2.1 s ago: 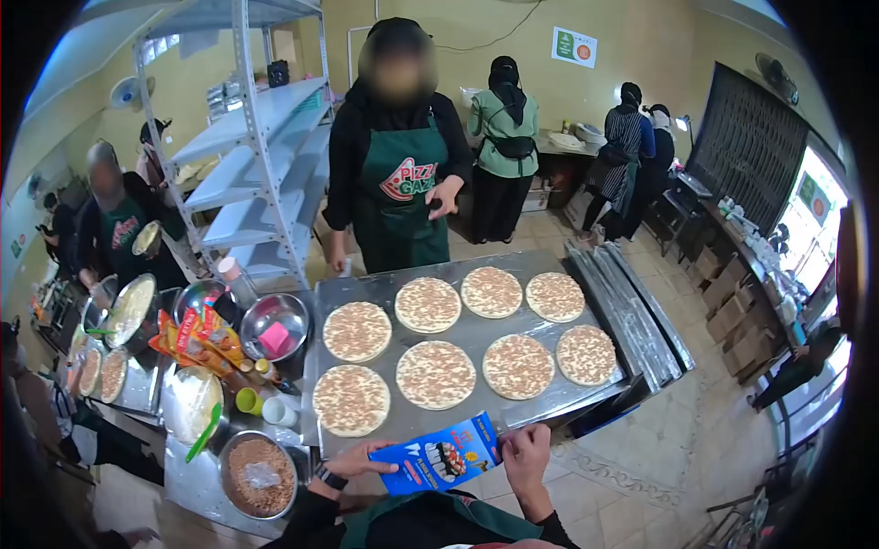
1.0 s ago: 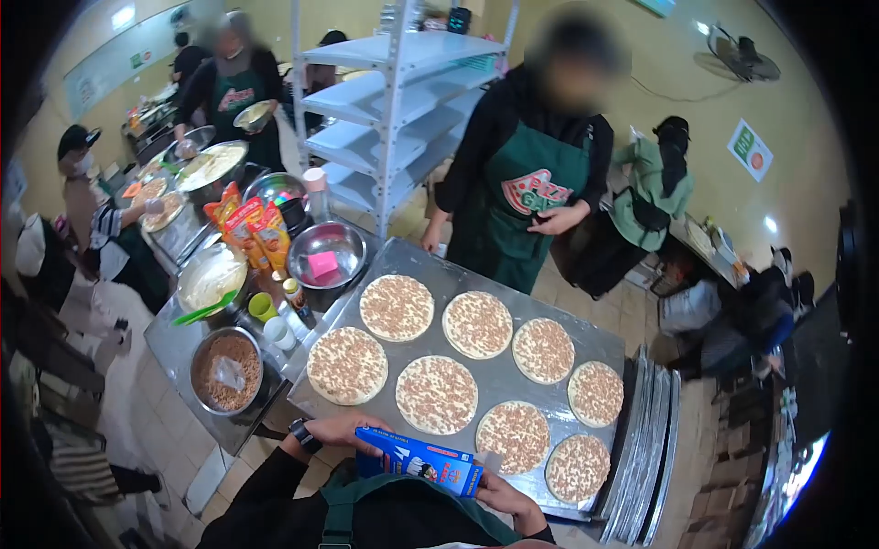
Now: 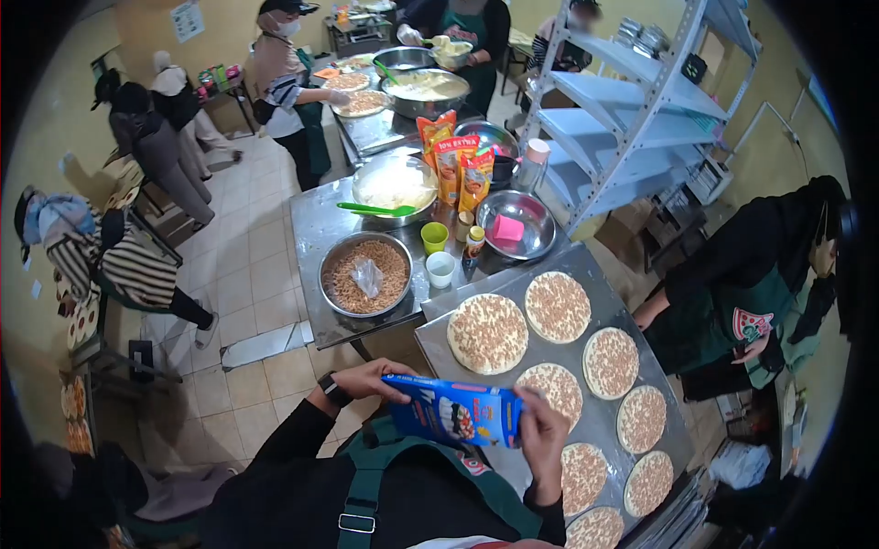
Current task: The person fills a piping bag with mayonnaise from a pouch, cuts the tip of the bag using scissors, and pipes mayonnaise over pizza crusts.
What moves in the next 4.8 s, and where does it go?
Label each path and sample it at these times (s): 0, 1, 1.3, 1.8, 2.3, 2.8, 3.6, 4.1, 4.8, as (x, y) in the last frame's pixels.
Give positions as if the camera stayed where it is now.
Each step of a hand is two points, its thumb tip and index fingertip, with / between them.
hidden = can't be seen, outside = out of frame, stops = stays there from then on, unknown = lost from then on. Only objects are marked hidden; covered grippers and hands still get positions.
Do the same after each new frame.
blue box of piping bags: (453, 413) (312, 216) (340, 210) stops
clear plastic piping bag: hidden (510, 281) (496, 267) (523, 272) (562, 338) (567, 347) (572, 426) (562, 445) (553, 416)
left hand: (406, 403)/(422, 385) (298, 229)/(299, 228) (325, 222)/(313, 223) (458, 291)/(477, 303) (536, 344)/(534, 342) (558, 356)/(565, 353) (584, 386)/(569, 399) (575, 391)/(584, 416) (526, 411)/(551, 375)
right hand: (527, 406)/(522, 399) (534, 262)/(536, 265) (524, 259)/(522, 261) (546, 286)/(545, 285) (573, 379)/(594, 380) (574, 385)/(571, 382) (600, 448)/(594, 447) (585, 463)/(576, 461) (588, 442)/(579, 426)

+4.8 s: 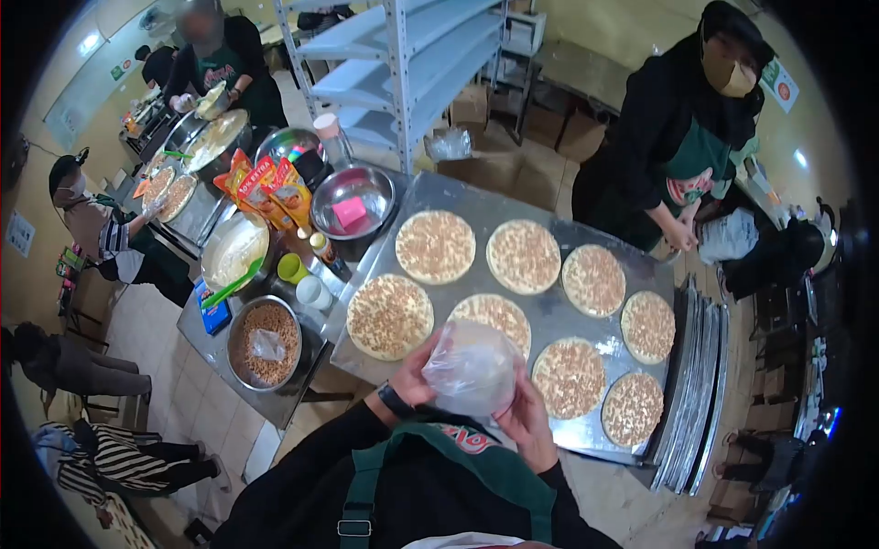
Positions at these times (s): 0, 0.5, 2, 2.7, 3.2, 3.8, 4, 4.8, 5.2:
clear plastic piping bag: (472, 368) (488, 376) (387, 319) (456, 383) (432, 382) (433, 384) (433, 389) (418, 393) (407, 396)
white plastic cup: (313, 292) (313, 292) (312, 288) (406, 378) (422, 392) (435, 389) (434, 392) (422, 392) (416, 392)
left hand: (443, 381)/(446, 330) (477, 377)/(478, 340) (319, 301)/(296, 276) (399, 396)/(409, 353) (406, 410)/(407, 376) (404, 379)/(409, 382) (407, 377)/(413, 381) (400, 386)/(398, 378) (348, 385)/(347, 382)
right hand: (526, 369)/(506, 359) (521, 333)/(509, 332) (405, 327)/(404, 319) (455, 410)/(461, 398) (417, 405)/(428, 398) (467, 382)/(460, 378) (458, 388)/(456, 385) (408, 413)/(412, 398) (413, 415)/(417, 410)

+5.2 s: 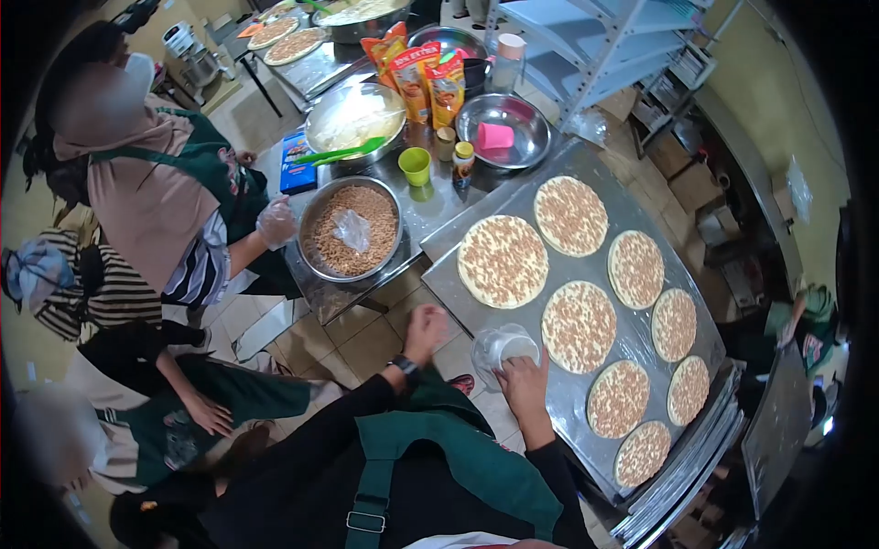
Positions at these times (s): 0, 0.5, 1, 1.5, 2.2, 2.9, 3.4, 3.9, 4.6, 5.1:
clear plastic piping bag: (504, 353) (420, 239) (393, 215) stops
white plastic cup: (514, 353) (430, 237) (396, 214) stops
red and yellow mayonnaise pouch: (446, 91) (446, 91) (446, 91) (446, 91) (446, 91) (446, 91) (446, 91) (445, 83) (427, 84) (427, 84)
steel bowl of minced meat: (350, 229) (346, 228) (326, 224) stops
left hand: (440, 313)/(435, 309) (336, 269)/(339, 266) (310, 265)/(318, 265) (289, 282)/(295, 279) (296, 285)/(299, 286) (284, 301)/(283, 302) (290, 301)/(292, 300) (283, 309)/(285, 311) (283, 314)/(284, 314) (283, 342)/(286, 343)
right hand: (497, 374)/(503, 371) (418, 261)/(423, 257) (389, 237)/(393, 228) (334, 166)/(327, 141) (336, 150)/(326, 147) (422, 71)/(436, 53) (322, 60)/(315, 40) (429, 75)/(461, 73) (313, 93)/(299, 81) (455, 159)/(465, 148)

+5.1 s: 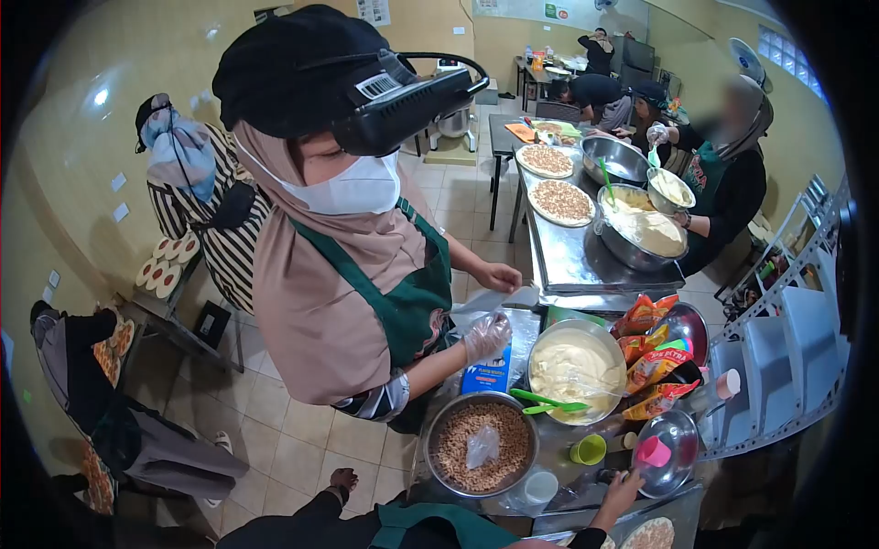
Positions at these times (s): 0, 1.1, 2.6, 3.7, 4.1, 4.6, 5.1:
red and yellow mayonnaise pouch: (658, 401) (667, 407) hidden outside outside (424, 534) (415, 518)
left hand: (351, 469)/(353, 469) (516, 308)/(519, 324) unknown
right hand: (619, 477)/(633, 473) (675, 395)/(671, 402) unknown

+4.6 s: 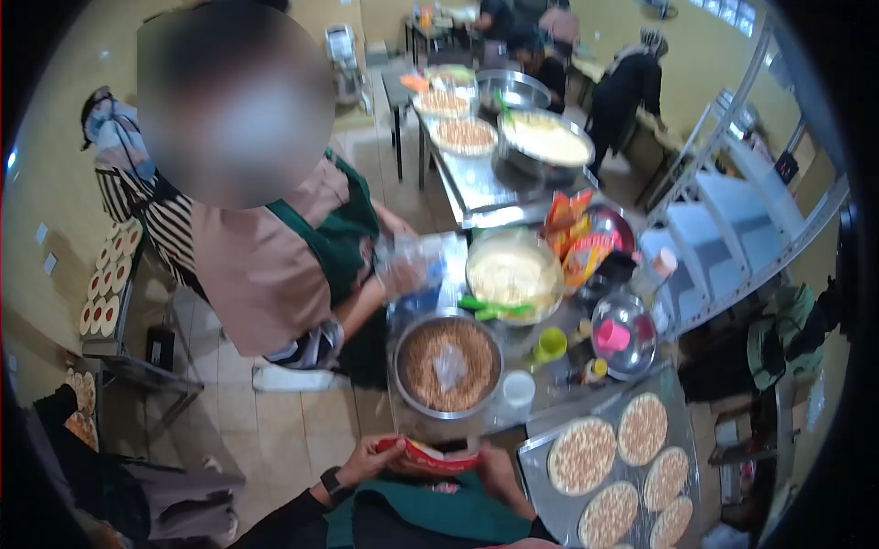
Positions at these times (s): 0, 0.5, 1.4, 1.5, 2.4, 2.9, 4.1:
red and yellow mayonnaise pouch: (433, 457) (419, 447) (495, 421) (499, 418) (494, 410) (490, 405) hidden
left hand: (400, 444)/(409, 447) (398, 445)/(404, 446) (482, 408)/(488, 412) (484, 400)/(491, 402) (421, 418)/(427, 411) (402, 502)/(409, 494) outside
right hand: (479, 447)/(460, 456) (454, 406)/(461, 404) (519, 431)/(509, 420) (519, 425)/(515, 412) (514, 444)/(521, 416) (465, 468)/(458, 455) outside

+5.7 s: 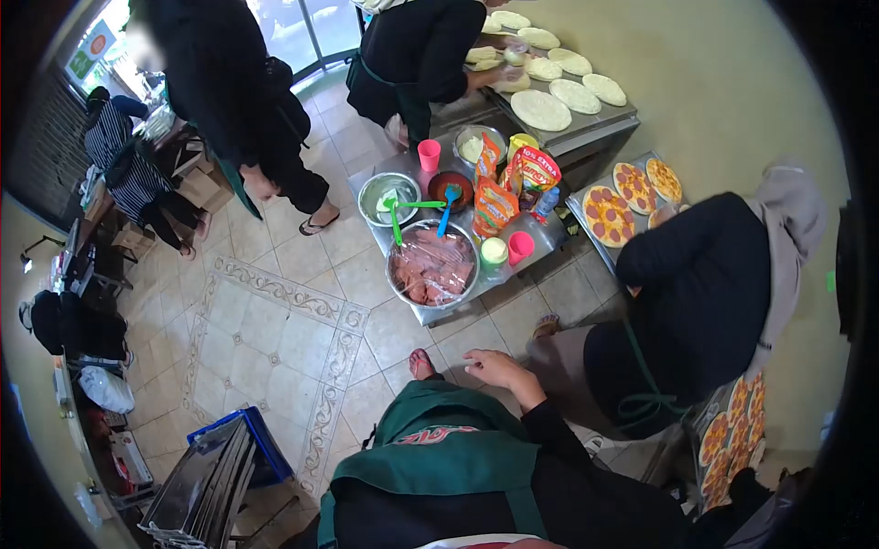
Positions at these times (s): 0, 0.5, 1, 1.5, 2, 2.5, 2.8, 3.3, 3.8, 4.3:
black-handled scissors: hidden hidden (372, 177) (372, 177) (372, 177) (361, 186) (344, 223) (362, 422) (274, 507) outside
left hand: (359, 453)/(356, 449) (342, 357)/(343, 353) (357, 415)/(356, 415) (366, 302)/(369, 307) (354, 198)/(349, 198) (364, 194)/(353, 191) (345, 224)/(337, 229) (363, 417)/(361, 424) (279, 506)/(279, 499) outside
right hand: (470, 367)/(467, 354) (546, 264)/(545, 263) (540, 285)/(538, 283) (516, 295)/(516, 297) (506, 335)/(502, 335) (471, 269)/(456, 282) (469, 289)/(453, 292) (436, 301)/(432, 300) (289, 501)/(288, 495) outside

